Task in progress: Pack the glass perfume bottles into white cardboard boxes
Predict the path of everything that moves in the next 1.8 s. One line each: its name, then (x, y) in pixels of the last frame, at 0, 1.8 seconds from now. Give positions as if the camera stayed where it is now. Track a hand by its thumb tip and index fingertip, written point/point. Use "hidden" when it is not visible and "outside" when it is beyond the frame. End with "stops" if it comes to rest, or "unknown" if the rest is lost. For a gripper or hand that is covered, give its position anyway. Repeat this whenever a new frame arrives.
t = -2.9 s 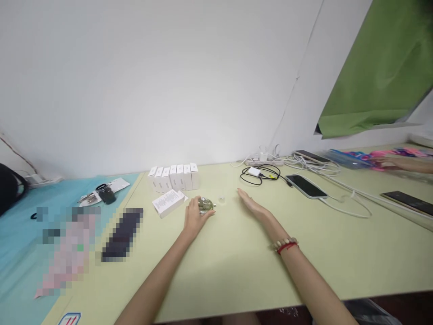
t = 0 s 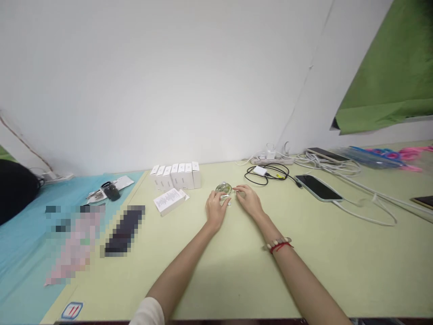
white cardboard box with printed text: (170, 200) (189, 205)
left hand: (229, 200)/(227, 196) (197, 214)/(190, 194)

